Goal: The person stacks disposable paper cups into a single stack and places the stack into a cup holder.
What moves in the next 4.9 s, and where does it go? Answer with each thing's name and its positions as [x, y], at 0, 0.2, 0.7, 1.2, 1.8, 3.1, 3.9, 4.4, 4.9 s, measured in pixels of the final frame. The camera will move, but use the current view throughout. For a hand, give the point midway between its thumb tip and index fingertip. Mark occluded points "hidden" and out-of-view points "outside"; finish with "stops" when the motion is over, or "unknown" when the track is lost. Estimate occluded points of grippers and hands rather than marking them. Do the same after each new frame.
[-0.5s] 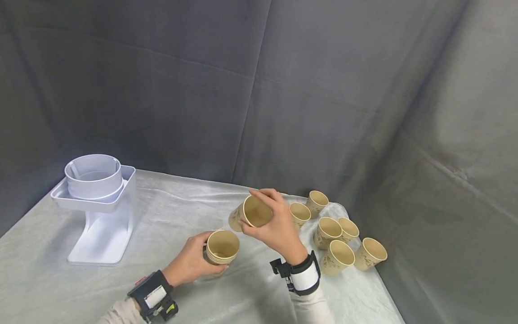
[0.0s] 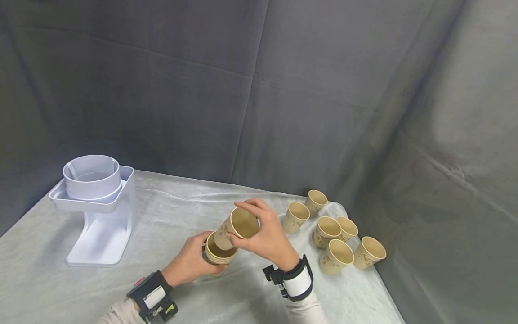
brown paper cup: [237, 227] [233, 230] [229, 234] [226, 236] [222, 240] stops
right hand: [234, 216] [230, 220] [224, 224] [220, 228] [215, 233] [214, 236] [247, 205] [270, 199] [285, 204]

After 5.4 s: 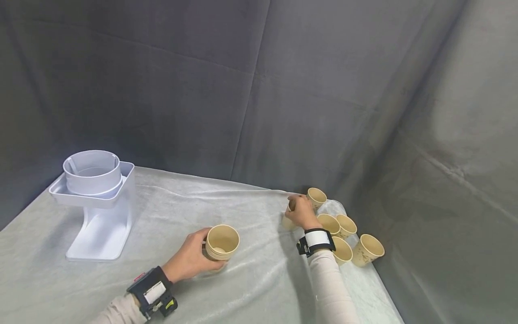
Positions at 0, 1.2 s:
brown paper cup: [291, 212] [280, 201]
right hand: [287, 203] [277, 191]

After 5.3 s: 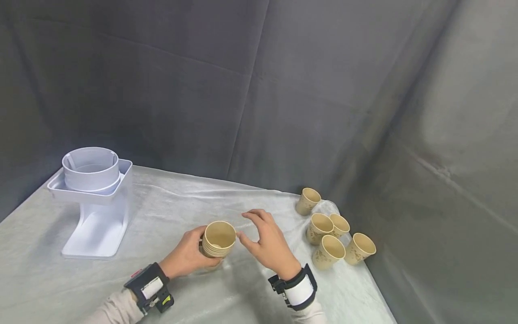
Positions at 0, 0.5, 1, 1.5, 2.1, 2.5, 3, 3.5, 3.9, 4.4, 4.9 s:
brown paper cup: [329, 252] [329, 252] [325, 250] [326, 250] [325, 248] [318, 243] [305, 233] [282, 223] [257, 216] [232, 221] [224, 226]
right hand: [243, 220] [302, 217] [323, 231] [323, 235] [324, 234] [317, 228] [305, 218] [283, 207] [260, 201] [236, 205] [223, 213]

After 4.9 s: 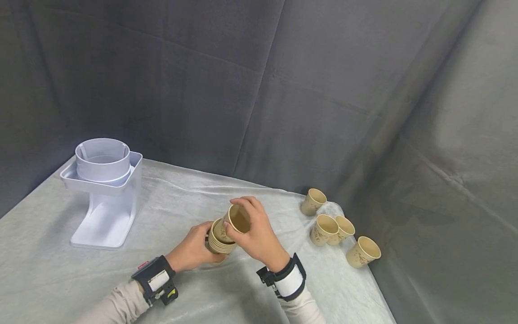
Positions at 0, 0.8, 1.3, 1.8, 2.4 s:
brown paper cup: [233, 223] [222, 232] [220, 233] [224, 231] [226, 230]
right hand: [230, 210] [217, 222] [216, 222] [222, 219] [284, 208]

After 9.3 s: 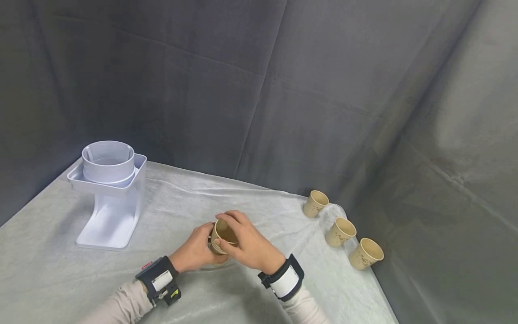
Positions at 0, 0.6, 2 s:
right hand: [220, 225] [220, 225] [302, 212]

